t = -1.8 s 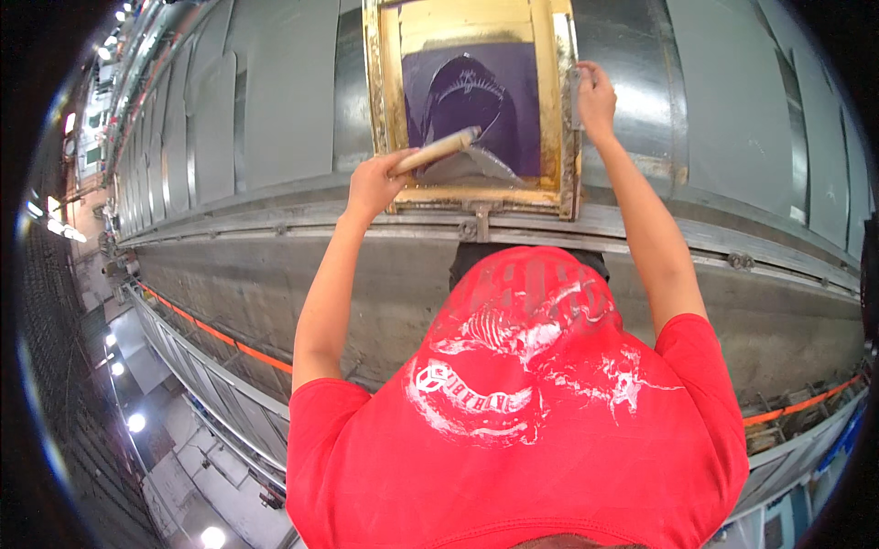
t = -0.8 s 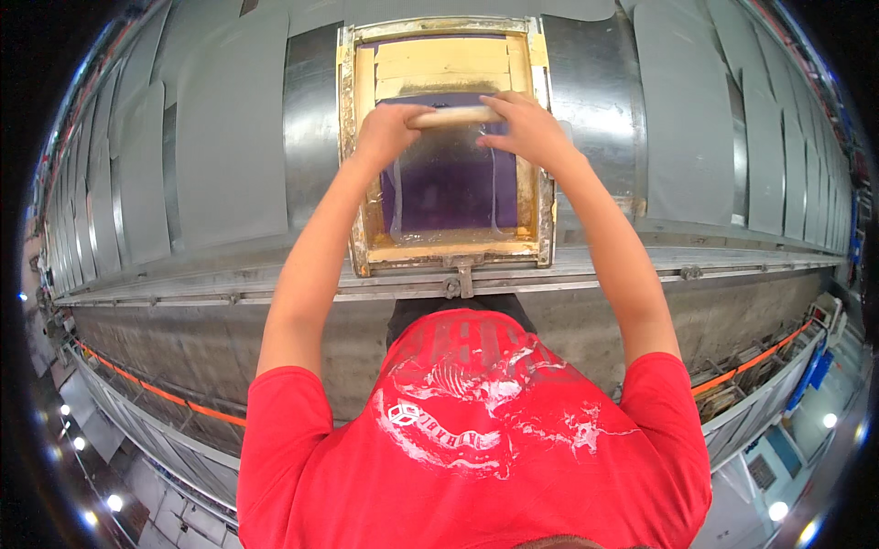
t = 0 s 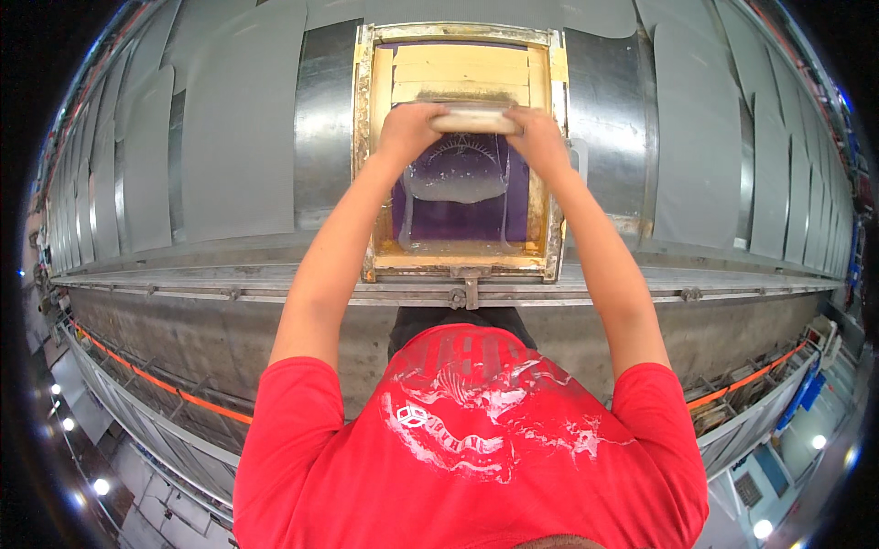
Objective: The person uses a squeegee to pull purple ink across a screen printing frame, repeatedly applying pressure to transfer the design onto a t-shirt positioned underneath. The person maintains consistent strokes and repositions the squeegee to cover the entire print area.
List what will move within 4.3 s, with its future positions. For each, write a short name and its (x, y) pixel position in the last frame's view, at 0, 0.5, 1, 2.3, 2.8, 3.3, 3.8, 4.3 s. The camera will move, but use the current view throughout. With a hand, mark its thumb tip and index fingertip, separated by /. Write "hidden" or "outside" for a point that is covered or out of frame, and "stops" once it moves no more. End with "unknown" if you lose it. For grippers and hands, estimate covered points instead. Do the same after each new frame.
screen printing frame with purple mesh: (460, 148) (460, 148) (460, 148) (485, 148) (476, 161) stops
wooden-handled squeegee: (470, 121) (470, 129) (465, 210) (474, 222) (469, 254) (486, 144) (491, 120) (482, 192)
left hand: (434, 134)/(447, 115) (431, 142)/(442, 125) (431, 214)/(440, 199) (429, 243)/(450, 218) (428, 256)/(454, 237) (440, 145)/(464, 132) (446, 128)/(467, 113) (431, 183)/(456, 171)
right hand: (511, 142)/(508, 117) (511, 148)/(507, 126) (502, 225)/(500, 201) (590, 150)/(588, 144) (592, 158)/(592, 151) (523, 166)/(522, 138) (531, 147)/(528, 120) (522, 209)/(517, 180)

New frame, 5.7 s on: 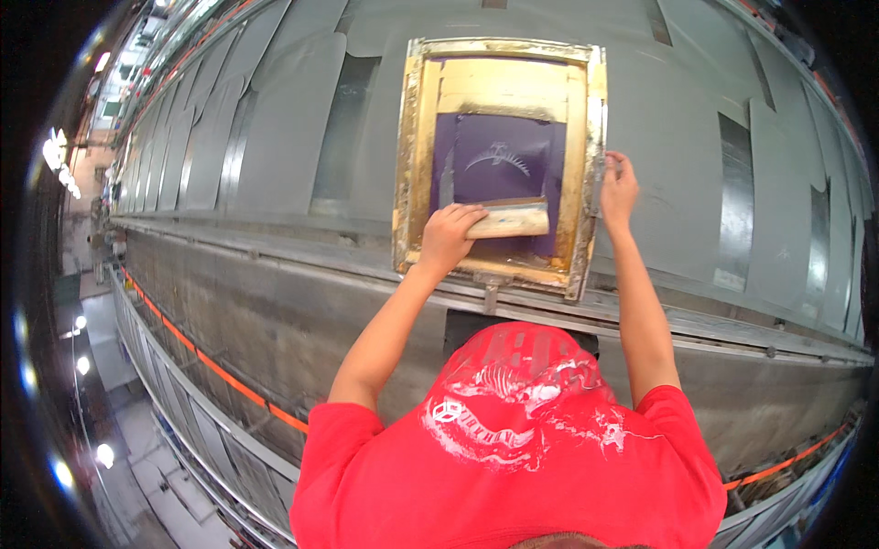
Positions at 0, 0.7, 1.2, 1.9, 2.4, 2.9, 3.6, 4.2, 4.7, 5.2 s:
wooden-handled squeegee: (503, 220) (488, 227) (503, 173) (498, 199) (511, 141) (498, 221) (499, 226) (486, 263) (511, 138) (500, 197)
left hand: (485, 235)/(498, 215) (457, 230)/(474, 216) (471, 170)/(485, 162) (463, 191)/(479, 185) (477, 141)/(492, 132) (465, 221)/(479, 207) (466, 239)/(478, 217) (457, 263)/(473, 247) (477, 143)/(494, 135) (467, 190)/(485, 180)
right hand: (620, 160)/(618, 158) (596, 170)/(601, 164) (534, 195)/(530, 167) (531, 220)/(528, 193) (541, 163)/(542, 141) (598, 179)/(611, 169) (607, 168)/(604, 165) (608, 169)/(609, 165) (539, 151)/(547, 129) (535, 218)/(531, 192)

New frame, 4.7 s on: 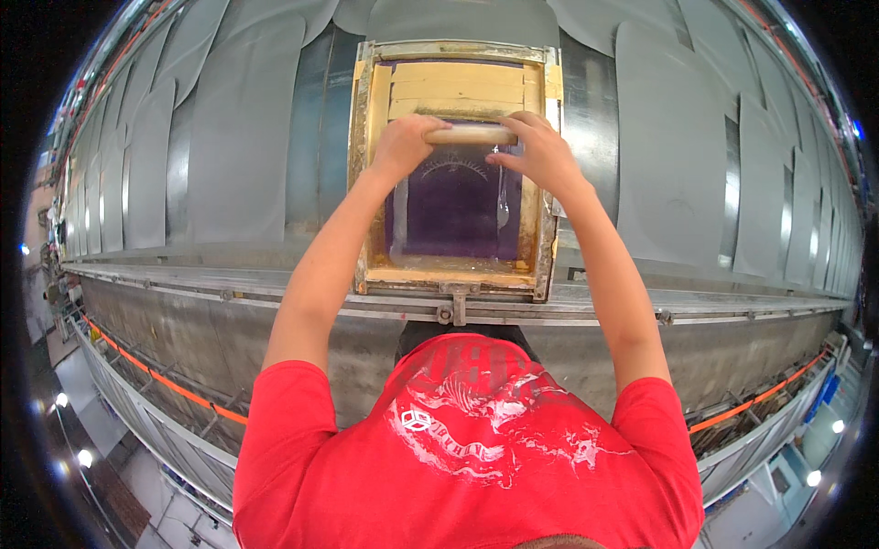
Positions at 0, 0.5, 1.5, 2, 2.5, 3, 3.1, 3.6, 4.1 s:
screen printing frame with purple mesh: (456, 167) (456, 167) (456, 167) (456, 167) (409, 144) (334, 138) (330, 138) (324, 152) (330, 150)
wooden-handled squeegee: (467, 135) (462, 202) (472, 142) (460, 214) (422, 219) (339, 203) (335, 200) (312, 226) (323, 150)
left hand: (428, 143)/(446, 132) (424, 198)/(442, 186) (432, 141)/(450, 134) (429, 219)/(442, 205) (390, 236)/(400, 214) (313, 219)/(321, 198) (314, 217)/(320, 196) (292, 240)/(297, 221) (299, 164)/(308, 146)
right hand: (501, 149)/(507, 123) (501, 218)/(494, 193) (509, 165)/(505, 142) (558, 166)/(569, 152) (538, 122)/(542, 117) (432, 121)/(434, 118) (429, 119)/(431, 116) (419, 117)/(423, 111) (371, 125)/(385, 107)

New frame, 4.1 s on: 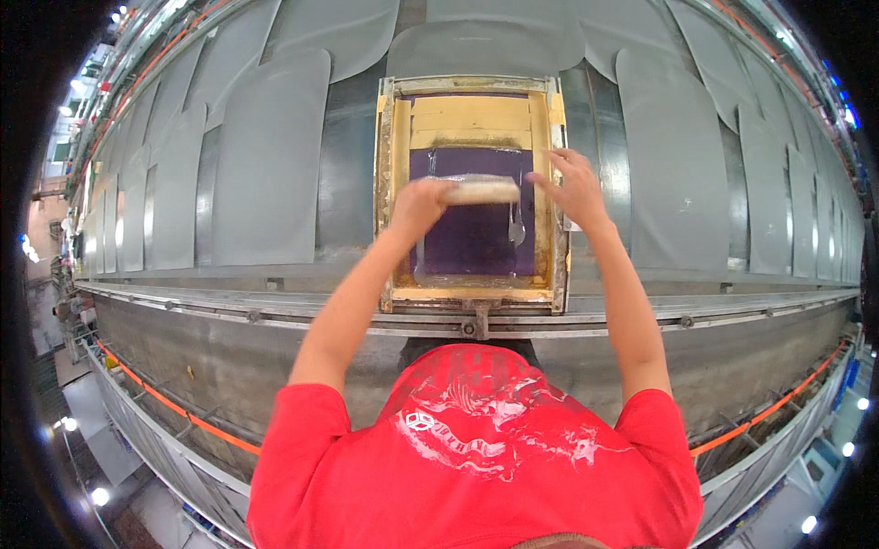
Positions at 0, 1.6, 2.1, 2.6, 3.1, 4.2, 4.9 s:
screen printing frame with purple mesh: (471, 192) (471, 192) (475, 184) (378, 180) (277, 197) stops
wooden-handled squeegee: (474, 191) (485, 193) (483, 242) (392, 250) (285, 260) (279, 203) (281, 227)
left hand: (442, 203)/(456, 185) (450, 192)/(461, 186) (458, 250)/(468, 233) (369, 267)/(375, 245) (267, 273)/(270, 254) (262, 210)/(267, 197) (262, 230)/(269, 216)
right hand: (542, 173)/(550, 156) (519, 206)/(517, 185) (579, 178)/(584, 169) (496, 143)/(498, 139) (357, 166)/(363, 163) (301, 217)/(296, 195) (303, 237)/(297, 217)

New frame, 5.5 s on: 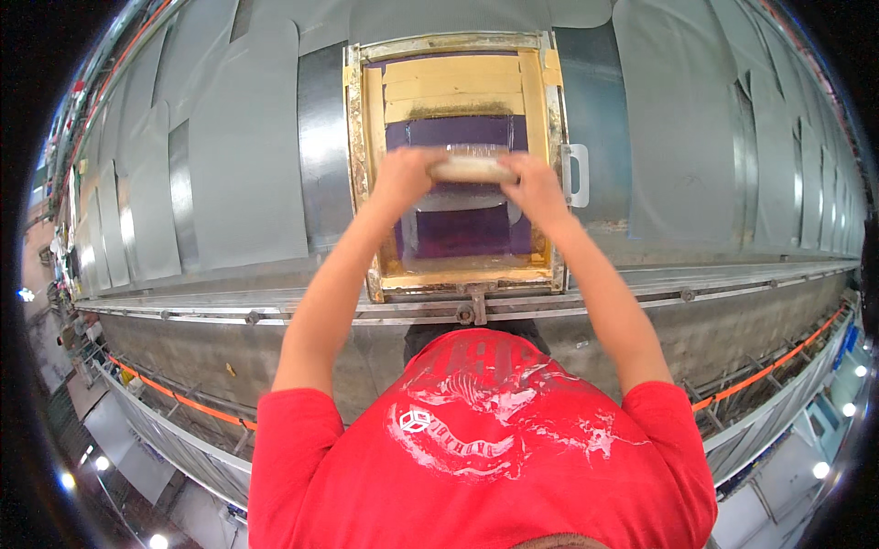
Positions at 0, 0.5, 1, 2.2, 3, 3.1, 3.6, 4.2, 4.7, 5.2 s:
screen printing frame with purple mesh: (457, 163) (466, 160) (479, 155) (444, 145) (448, 151) (448, 151) (448, 151) (448, 151) (448, 151) (416, 142)
wooden-handled squeegee: (470, 167) (461, 224) (490, 229) (446, 247) (459, 142) (457, 192) (462, 132) (462, 98) (460, 216) (431, 234)
left hand: (433, 174)/(444, 156) (424, 239)/(438, 214) (452, 249)/(466, 227) (415, 271)/(423, 247) (421, 151)/(434, 135) (419, 192)/(434, 177) (421, 138)/(436, 123) (423, 114)/(435, 94) (423, 225)/(435, 205) (390, 251)/(400, 225)
right hand: (503, 185)/(502, 162) (569, 146)/(575, 135) (597, 130)/(595, 125) (566, 117)/(564, 107) (500, 162)/(491, 136) (499, 206)/(491, 179) (502, 152)/(496, 122) (500, 118)/(495, 95) (528, 188)/(539, 162) (556, 98)/(555, 96)

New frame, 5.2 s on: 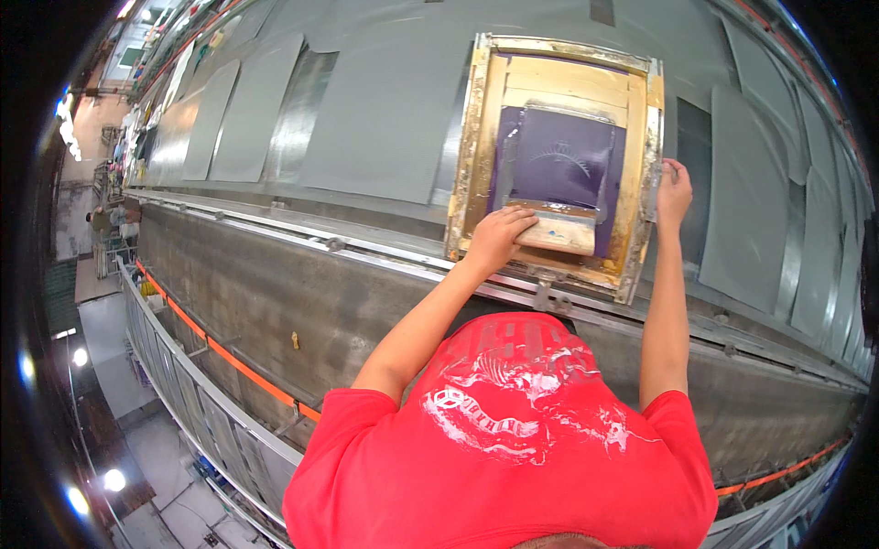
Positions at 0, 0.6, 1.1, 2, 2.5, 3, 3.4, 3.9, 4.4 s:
screen printing frame with purple mesh: (556, 161) (404, 137) (408, 139) (401, 139) (401, 139) (401, 139) (401, 139) (408, 142) (406, 126)
wooden-handled squeegee: (552, 232) (390, 200) (379, 224) (389, 190) (401, 168) (424, 105) (390, 196) (371, 186) (358, 166)
left hand: (513, 235)/(532, 216) (360, 211)/(371, 192) (348, 229)/(360, 213) (362, 185)/(377, 172) (374, 161)/(390, 152) (395, 112)/(408, 101) (360, 197)/(379, 184) (339, 190)/(356, 174) (337, 166)/(348, 153)
right hand: (663, 163)/(661, 161) (488, 132)/(490, 129) (483, 126)/(485, 124) (412, 207)/(412, 183) (427, 186)/(427, 161) (445, 122)/(449, 106) (408, 219)/(414, 192) (563, 273)/(571, 267) (563, 289)/(574, 275)

